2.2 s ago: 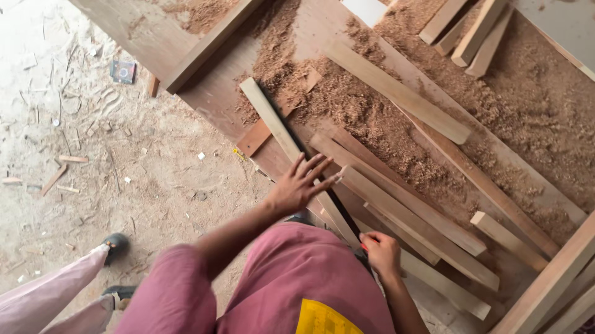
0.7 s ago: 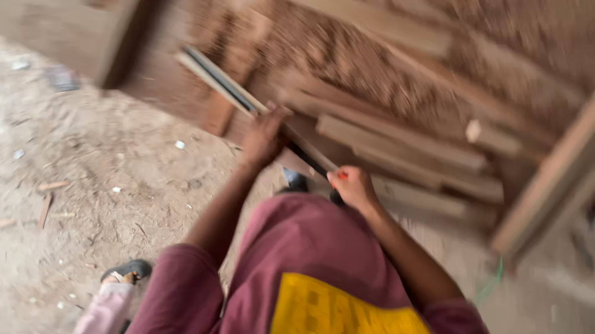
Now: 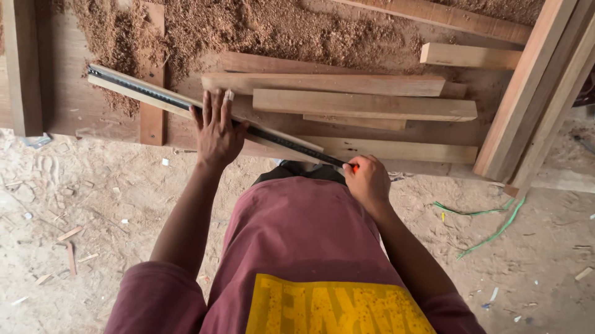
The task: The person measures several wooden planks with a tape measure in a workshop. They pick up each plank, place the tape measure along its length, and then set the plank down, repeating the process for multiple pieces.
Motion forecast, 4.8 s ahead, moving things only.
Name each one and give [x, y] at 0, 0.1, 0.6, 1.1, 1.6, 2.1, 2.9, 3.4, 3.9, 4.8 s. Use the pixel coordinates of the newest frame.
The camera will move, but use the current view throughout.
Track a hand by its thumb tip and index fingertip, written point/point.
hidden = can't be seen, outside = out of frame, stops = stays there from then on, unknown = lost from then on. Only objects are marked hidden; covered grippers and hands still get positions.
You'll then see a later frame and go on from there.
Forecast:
orange tape measure with black blade: [354, 169] [353, 167] [348, 159] [339, 163] [294, 159] [298, 160] [344, 191] [401, 194] [357, 197] [362, 167]
pale wooden plank: [203, 113] [203, 113] [203, 113] [185, 94] [136, 58] stops
tan wooden plank: [22, 58] [22, 58] [22, 58] [22, 58] [22, 58] [54, 14] [276, 53] [279, 49] [282, 52] [284, 54]
left hand: [245, 118]/[223, 90] [247, 119]/[226, 92] [279, 158]/[269, 114] [231, 120]/[244, 111] [77, 82]/[2, 47] [104, 74]/[117, 78] [299, 111]/[309, 112] [323, 107]/[312, 107] [328, 113]/[322, 112] [298, 109]/[326, 105]
right hand: [345, 164]/[352, 164] [344, 165]/[349, 167] [340, 158]/[346, 158] [332, 158]/[338, 163] [286, 144]/[289, 151] [294, 143]/[290, 155] [338, 176]/[331, 179] [386, 172]/[392, 175] [366, 182]/[361, 182] [347, 136]/[343, 151]

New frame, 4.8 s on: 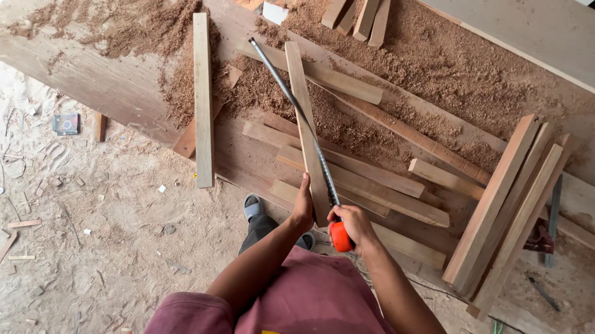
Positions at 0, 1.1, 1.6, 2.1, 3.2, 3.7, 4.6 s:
orange tape measure with black blade: [341, 237] [333, 249] [331, 258] [328, 262] [334, 247] [334, 254] [339, 246]
tan wooden plank: [308, 133] [305, 131] [306, 133] [309, 143] [207, 104] [197, 92] [204, 95]
left hand: [304, 175]/[326, 181] [309, 173]/[326, 187] [319, 181]/[323, 186] [316, 182]/[323, 188] [226, 165]/[206, 155] [216, 158]/[195, 149] [344, 164]/[340, 148]
right hand: [336, 207]/[329, 218] [329, 222]/[324, 226] [328, 231]/[323, 238] [326, 235]/[320, 242] [334, 222]/[327, 225] [337, 227]/[330, 232] [349, 219]/[341, 222]

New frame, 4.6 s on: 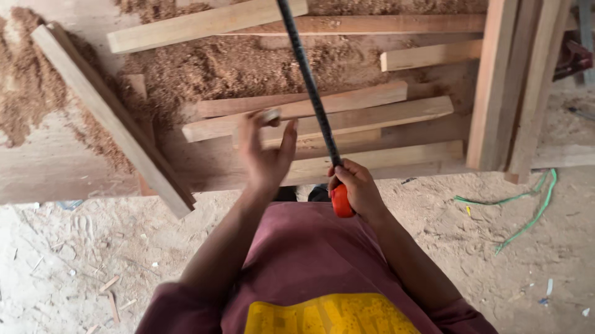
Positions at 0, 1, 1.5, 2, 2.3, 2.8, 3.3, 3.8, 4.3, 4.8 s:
orange tape measure with black blade: [341, 200] [380, 213] [404, 199] [380, 185] [371, 190] [346, 204] [347, 217] [349, 223] [346, 228] [351, 226]
light brown wooden plank: [349, 122] [349, 122] [339, 131] [312, 83] [326, 78] [277, 83] [255, 91] [263, 93] [268, 105] [257, 109]
left hand: [296, 123]/[280, 110] [346, 163]/[278, 121] [303, 151]/[303, 129] [324, 119]/[304, 113] [327, 116]/[304, 94] [279, 110]/[295, 113] [275, 110]/[277, 111] [281, 109]/[286, 110] [280, 118]/[286, 117] [276, 125]/[273, 120]
right hand: [338, 168]/[331, 175] [374, 180]/[367, 188] [404, 168]/[396, 173] [375, 153]/[368, 159] [366, 157]/[359, 163] [332, 170]/[325, 178] [328, 187]/[325, 196] [333, 195]/[330, 204] [332, 198]/[330, 208] [335, 200]/[325, 203]

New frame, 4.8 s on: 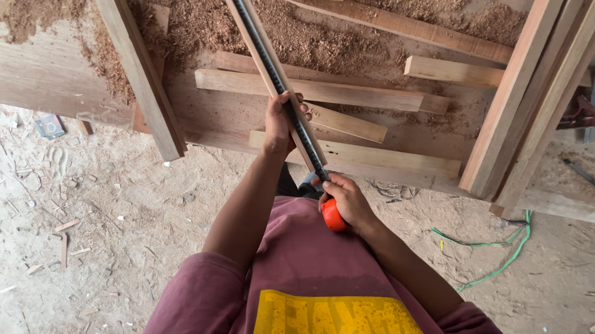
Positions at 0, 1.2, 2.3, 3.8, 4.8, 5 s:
orange tape measure with black blade: [334, 214] [336, 216] [333, 212] [318, 158] [420, 177] [433, 174]
light brown wooden plank: [274, 74] [228, 90] [224, 85] [52, 67] [63, 85] [63, 85]
pale plank with dark holes: [355, 154] [355, 154] [355, 154] [355, 154] [334, 155] [294, 104]
left hand: [288, 95]/[286, 90] [248, 108]/[264, 109] [245, 105]/[256, 105] [90, 101]/[52, 87] [321, 170]/[310, 148] [269, 144]/[268, 137]
right hand: [325, 184]/[314, 186] [318, 189]/[305, 190] [316, 185]/[303, 186] [316, 129]/[310, 132] [416, 145]/[408, 147] [423, 136]/[413, 139]

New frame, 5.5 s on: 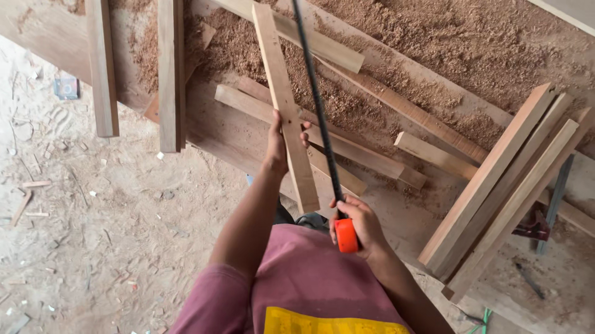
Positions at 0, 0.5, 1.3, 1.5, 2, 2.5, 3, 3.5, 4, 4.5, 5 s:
orange tape measure with black blade: [346, 235] [343, 241] [339, 266] [336, 266] [345, 251] [328, 219] [296, 199] [297, 198] [326, 219] [322, 211] [327, 228]
pale plank with dark holes: [285, 108] [292, 113] [299, 137] [297, 136] [284, 117] [185, 70] [163, 54] stops
pinkish wooden plank: [311, 132] [311, 132] [311, 132] [311, 132] [311, 132] [311, 132] [311, 132] [311, 132] [345, 94] [292, 100] [297, 113]
left hand: [272, 110]/[300, 114] [284, 119]/[311, 121] [297, 130]/[306, 135] [295, 130]/[305, 136] [291, 125]/[299, 127] [204, 98]/[184, 91] [178, 84]/[144, 58] [274, 142]/[292, 115] [315, 107]/[329, 92] [296, 107]/[299, 108] [288, 117]/[312, 128]
right hand: [341, 203]/[333, 207] [334, 211]/[328, 216] [334, 231]/[324, 235] [332, 232]/[321, 233] [342, 219]/[332, 220] [327, 190]/[319, 193] [301, 171]/[294, 172] [315, 177]/[308, 175] [348, 193]/[338, 189] [322, 179]/[314, 182] [322, 198]/[315, 202]

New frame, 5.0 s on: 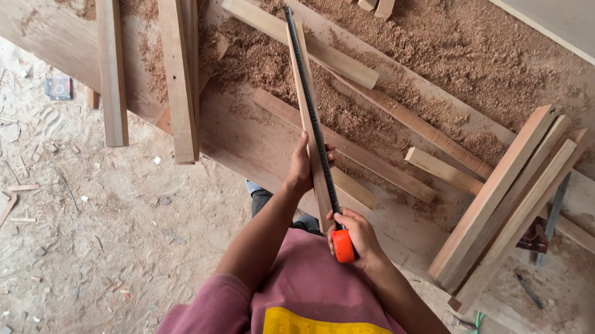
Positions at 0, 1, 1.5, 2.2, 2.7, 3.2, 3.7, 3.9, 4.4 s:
orange tape measure with black blade: [343, 246] [348, 254] [344, 253] [343, 264] [346, 269] [346, 264] [356, 238] [347, 229] [331, 223]
pinkish wooden plank: [311, 128] [301, 123] [301, 125] [301, 125] [307, 138] [300, 130] [264, 100] [190, 79] [176, 62]
left hand: [302, 132]/[325, 143] [300, 130]/[314, 138] [310, 137]/[311, 139] [308, 141]/[310, 142] [311, 139]/[320, 146] [303, 129]/[319, 145] [272, 134]/[264, 117] [199, 103]/[183, 103] [189, 89]/[151, 62]
right hand: [337, 215]/[331, 219] [340, 223]/[333, 229] [336, 223]/[329, 227] [337, 232]/[332, 242] [342, 237]/[330, 238] [341, 233]/[331, 233] [354, 208]/[345, 207] [349, 203]/[340, 202] [335, 196]/[328, 195]

